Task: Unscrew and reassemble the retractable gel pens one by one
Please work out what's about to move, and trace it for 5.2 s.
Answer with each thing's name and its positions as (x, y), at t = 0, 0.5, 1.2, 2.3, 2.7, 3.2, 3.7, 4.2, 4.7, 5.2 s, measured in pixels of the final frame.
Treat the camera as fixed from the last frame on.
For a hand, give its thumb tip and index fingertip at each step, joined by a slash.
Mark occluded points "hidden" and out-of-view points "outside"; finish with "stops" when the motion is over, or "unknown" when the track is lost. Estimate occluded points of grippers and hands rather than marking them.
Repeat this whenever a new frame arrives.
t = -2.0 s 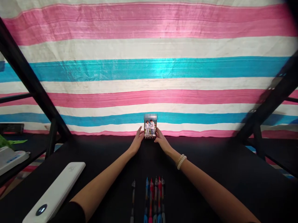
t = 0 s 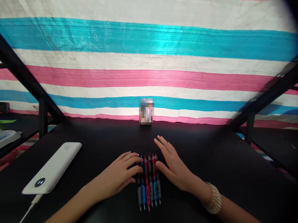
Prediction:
gray-grip black gel pen: (139, 184) (140, 158) (139, 162) (140, 157) (141, 156) (140, 155) (140, 155) (140, 154) (142, 153) (139, 150)
left hand: (135, 177)/(144, 173) (134, 155)/(137, 158) (135, 162)/(135, 170) (132, 158)/(133, 156) (132, 157)/(134, 155) (132, 156)/(133, 154) (131, 155)/(133, 153) (132, 154)/(133, 153) (128, 151)/(129, 153) (124, 147)/(126, 149)
right hand: (156, 162)/(154, 142) (160, 148)/(154, 150) (152, 161)/(152, 169) (155, 157)/(156, 166) (158, 153)/(156, 161) (157, 153)/(159, 165) (158, 151)/(159, 164) (157, 152)/(159, 162) (160, 153)/(163, 158) (169, 152)/(173, 154)

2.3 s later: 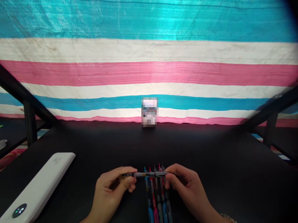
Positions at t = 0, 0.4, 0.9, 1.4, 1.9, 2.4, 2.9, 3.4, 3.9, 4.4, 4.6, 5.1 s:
gray-grip black gel pen: (144, 174) (146, 175) (145, 173) (145, 172) (145, 171) (147, 169) (143, 165) (143, 166) (149, 172) (149, 175) stops
left hand: (134, 175)/(136, 172) (135, 174)/(136, 172) (134, 173)/(135, 170) (133, 171)/(135, 168) (134, 172)/(135, 168) (129, 167)/(131, 167) (125, 162)/(127, 162) (124, 163)/(126, 164) (132, 168)/(131, 170) (135, 172)/(134, 173) (133, 169)/(133, 171) (132, 169)/(133, 171)
right hand: (163, 173)/(165, 184) (168, 169)/(165, 178) (166, 169)/(169, 183) (167, 166)/(169, 182) (166, 167)/(168, 178) (170, 169)/(173, 174) (181, 167)/(185, 168) (180, 167)/(185, 169) (172, 172)/(174, 175) (169, 175)/(166, 176) (169, 174)/(168, 172) (169, 175)/(168, 182)

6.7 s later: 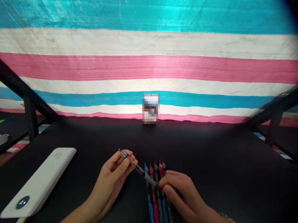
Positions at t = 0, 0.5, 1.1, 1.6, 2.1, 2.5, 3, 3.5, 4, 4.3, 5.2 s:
gray-grip black gel pen: (138, 168) (133, 180) (132, 182) (132, 184) (130, 180) (117, 178) (103, 184) (115, 157) stops
light blue gel pen: (149, 194) (149, 194) (149, 194) (149, 194) (149, 194) (149, 194) (149, 194) (148, 194) (145, 182) (144, 179) (143, 185)
left hand: (130, 157)/(131, 153) (131, 157)/(128, 147) (131, 156)/(128, 146) (133, 159)/(130, 150) (132, 156)/(129, 148) (126, 158)/(126, 148) (114, 158)/(114, 152) (145, 190)/(148, 191) (138, 178)/(146, 178) (141, 179)/(146, 175) (140, 184)/(140, 193)
right hand: (166, 186)/(161, 197) (167, 180)/(163, 191) (168, 180)/(163, 189) (168, 180)/(164, 189) (169, 180)/(165, 188) (169, 180)/(166, 189) (169, 180)/(165, 188) (170, 175)/(167, 184) (166, 179)/(163, 186) (161, 180)/(162, 190) (163, 185)/(159, 187)

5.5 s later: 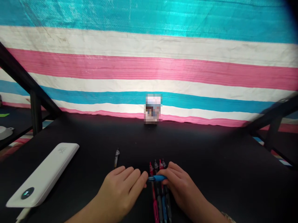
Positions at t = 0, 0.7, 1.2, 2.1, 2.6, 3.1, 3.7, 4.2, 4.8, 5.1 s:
light blue gel pen: (147, 178) (147, 168) (150, 170) (149, 169) (148, 169) (147, 168) (147, 167) (150, 164) (150, 164) (150, 170)
left hand: (142, 180)/(148, 175) (138, 166)/(139, 167) (137, 167)/(138, 168) (136, 168)/(138, 167) (135, 166)/(137, 166) (134, 166)/(136, 166) (135, 165)/(136, 165) (129, 161)/(130, 163) (129, 160)/(130, 164) (137, 165)/(136, 170)
right hand: (164, 176)/(157, 179) (167, 172)/(163, 175) (167, 173)/(165, 178) (168, 169)/(171, 180) (167, 169)/(171, 181) (169, 167)/(171, 180) (168, 166)/(168, 177) (180, 167)/(183, 169) (181, 166)/(184, 169) (171, 175)/(171, 174)

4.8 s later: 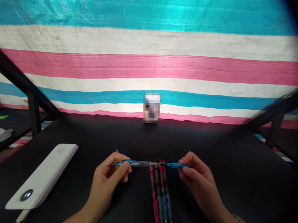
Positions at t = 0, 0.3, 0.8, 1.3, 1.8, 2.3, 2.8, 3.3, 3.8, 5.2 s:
light blue gel pen: (149, 164) (149, 171) (148, 169) (148, 170) (147, 171) (147, 171) (145, 174) (137, 170) (127, 186) (120, 175)
left hand: (128, 160)/(129, 164) (135, 165)/(135, 170) (135, 165)/(135, 169) (134, 165)/(134, 168) (135, 165)/(135, 170) (136, 166)/(136, 170) (137, 167)/(136, 169) (129, 157)/(129, 154) (131, 156)/(128, 148) (129, 152)/(127, 145)
right hand: (181, 166)/(184, 168) (170, 174)/(170, 174) (170, 175)/(168, 167) (171, 173)/(168, 173) (170, 173)/(167, 177) (169, 175)/(168, 177) (167, 176)/(171, 192) (169, 183)/(162, 187) (172, 179)/(164, 181) (170, 179)/(164, 183)

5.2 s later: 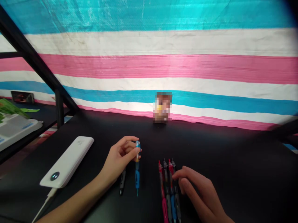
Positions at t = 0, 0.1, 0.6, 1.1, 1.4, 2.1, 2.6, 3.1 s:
light blue gel pen: (137, 166) (133, 165) (126, 169) (136, 151) stops
pink gel pen: (163, 193) (163, 193) (163, 193) (163, 193) (163, 194) (154, 176) (158, 169) (156, 163)
left hand: (140, 148)/(138, 142) (138, 147)/(137, 140) (130, 150)/(132, 143) (153, 179)/(164, 182) (155, 183)/(162, 187) (150, 174)/(155, 173) (149, 170)/(154, 164) (143, 158)/(147, 157)
right hand: (181, 179)/(174, 182) (181, 179)/(174, 183) (182, 179)/(175, 182) (189, 168)/(180, 172) (188, 169)/(180, 175) (170, 177)/(171, 189) (176, 173)/(173, 178) (177, 166)/(177, 176)

